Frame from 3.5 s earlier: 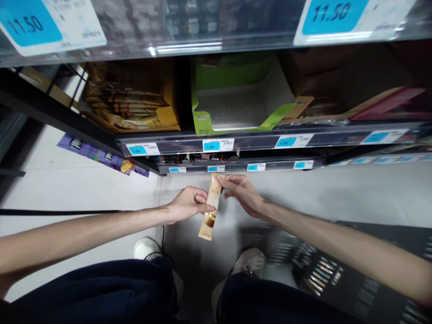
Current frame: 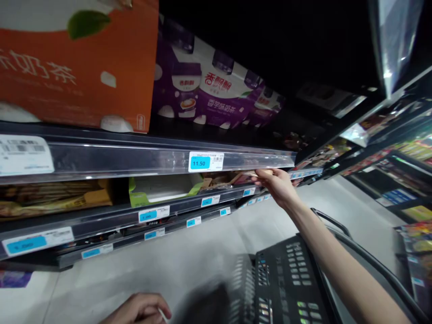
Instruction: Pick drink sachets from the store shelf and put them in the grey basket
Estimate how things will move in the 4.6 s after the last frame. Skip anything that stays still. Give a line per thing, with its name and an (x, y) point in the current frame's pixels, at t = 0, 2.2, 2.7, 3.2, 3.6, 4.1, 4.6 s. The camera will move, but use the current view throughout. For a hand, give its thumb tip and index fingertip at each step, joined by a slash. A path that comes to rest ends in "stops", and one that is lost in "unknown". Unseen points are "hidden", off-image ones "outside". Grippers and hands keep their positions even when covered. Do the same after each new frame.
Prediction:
beige milk tea sachet: hidden hidden hidden (262, 254) (136, 309) (140, 313) (148, 294)
beige milk tea sachet: hidden hidden hidden (281, 248) (161, 279) (177, 277) (173, 281)

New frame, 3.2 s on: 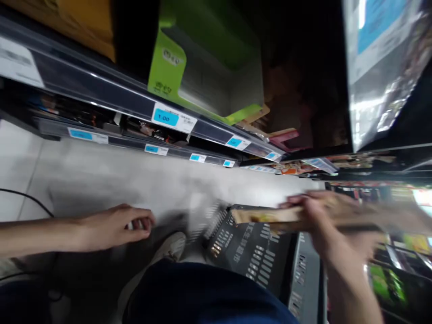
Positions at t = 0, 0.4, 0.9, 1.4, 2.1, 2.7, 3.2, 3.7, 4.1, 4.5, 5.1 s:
beige milk tea sachet: (290, 215) (124, 203) (128, 206) (138, 196) (137, 195) (136, 197) (136, 197) (136, 194) (136, 194) (136, 194) (135, 200)
beige milk tea sachet: (331, 221) (157, 189) (171, 194) (167, 195) (166, 195) stops
left hand: (149, 233)/(153, 230) (141, 196)/(142, 202) (136, 211)/(138, 203) (142, 196)/(140, 197) (140, 190)/(136, 191) (140, 191)/(128, 193) (139, 190)/(128, 192) (136, 194)/(132, 188) (138, 194)/(134, 189) (138, 194)/(133, 189) (140, 193)/(145, 195)
right hand: (300, 207)/(298, 198) (140, 179)/(142, 176) (153, 184)/(160, 188) (145, 191)/(150, 192) (143, 194)/(148, 187) (141, 197)/(146, 190) (142, 195)/(148, 190) (144, 193)/(149, 188) (144, 193)/(149, 188) (145, 191)/(148, 188) (142, 193)/(152, 191)

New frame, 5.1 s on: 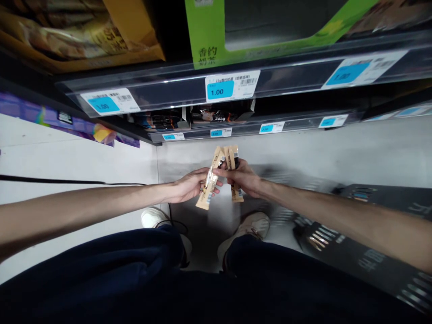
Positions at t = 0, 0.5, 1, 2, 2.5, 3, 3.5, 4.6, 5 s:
beige milk tea sachet: (211, 178) (212, 175) (213, 168) (206, 179) (203, 168) (205, 179) (296, 138) hidden hidden
beige milk tea sachet: (235, 174) (236, 173) (234, 175) (234, 182) (234, 180) (232, 177) (335, 106) (280, 146) (224, 179)
left hand: (214, 173)/(219, 174) (214, 172)/(217, 177) (210, 167)/(213, 167) (209, 174)/(211, 171) (208, 178)/(210, 172) (212, 180)/(211, 184) (216, 174)/(218, 181) (215, 183)/(222, 182) (211, 206)/(223, 192)
right hand: (214, 172)/(224, 170) (215, 171)/(226, 170) (214, 166)/(223, 170) (218, 175)/(225, 173) (217, 168)/(215, 165) (210, 173)/(219, 174) (314, 102)/(321, 102) (277, 104)/(278, 133) (221, 150)/(208, 162)

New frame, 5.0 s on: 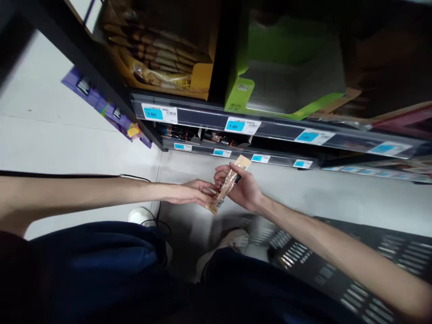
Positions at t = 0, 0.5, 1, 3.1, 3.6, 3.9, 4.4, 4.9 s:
beige milk tea sachet: (228, 184) (231, 175) (234, 173) hidden hidden hidden hidden hidden
grey shopping basket: (361, 270) (361, 270) (361, 270) (361, 270) outside outside outside outside
left hand: (215, 203)/(223, 196) (217, 190)/(215, 184) (213, 176)/(216, 172) unknown
right hand: (230, 163)/(219, 170) (229, 177)/(226, 172) (232, 171)/(232, 167) outside outside outside outside (424, 323)/(403, 300)

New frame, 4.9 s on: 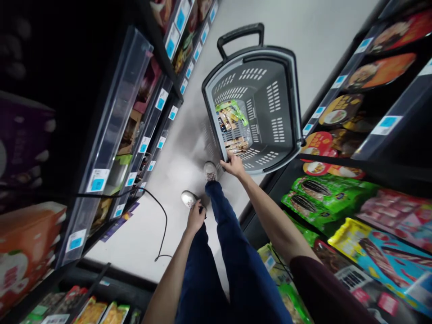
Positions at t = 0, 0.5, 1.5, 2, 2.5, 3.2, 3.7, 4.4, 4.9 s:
grey shopping basket: (251, 115) (244, 129) (248, 126) (249, 118) (251, 124) stops
black coffee sachet: (222, 125) (222, 125) (222, 125) (221, 123) (248, 141) (252, 239) (255, 310) (193, 281) (196, 287)
left hand: (203, 208)/(200, 200) (211, 166)/(198, 158) (206, 160)/(200, 157) (210, 157)/(203, 155) (218, 169)/(210, 156) (233, 224)/(234, 214) (235, 232)/(249, 235) (223, 236)/(219, 229) (218, 230)/(217, 222)
right hand: (220, 160)/(224, 150) (214, 169)/(212, 165) unknown

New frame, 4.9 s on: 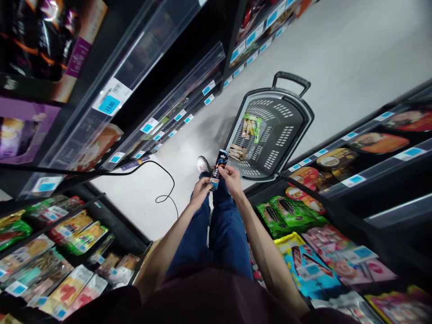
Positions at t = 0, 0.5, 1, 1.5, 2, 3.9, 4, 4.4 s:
black coffee sachet: (218, 171) (230, 175) (241, 176) (241, 181) (220, 183) hidden hidden hidden
left hand: (214, 185)/(214, 182) (219, 183)/(223, 186) (228, 187)/(220, 187) (231, 187)/(229, 182) (206, 181)/(204, 177) (165, 205)/(169, 203) (166, 204)/(169, 202) (174, 202)/(176, 203)
right hand: (220, 168)/(217, 165) (225, 170)/(218, 170) (237, 168)/(222, 168) (235, 176)/(236, 176) (225, 180)/(224, 179) unknown

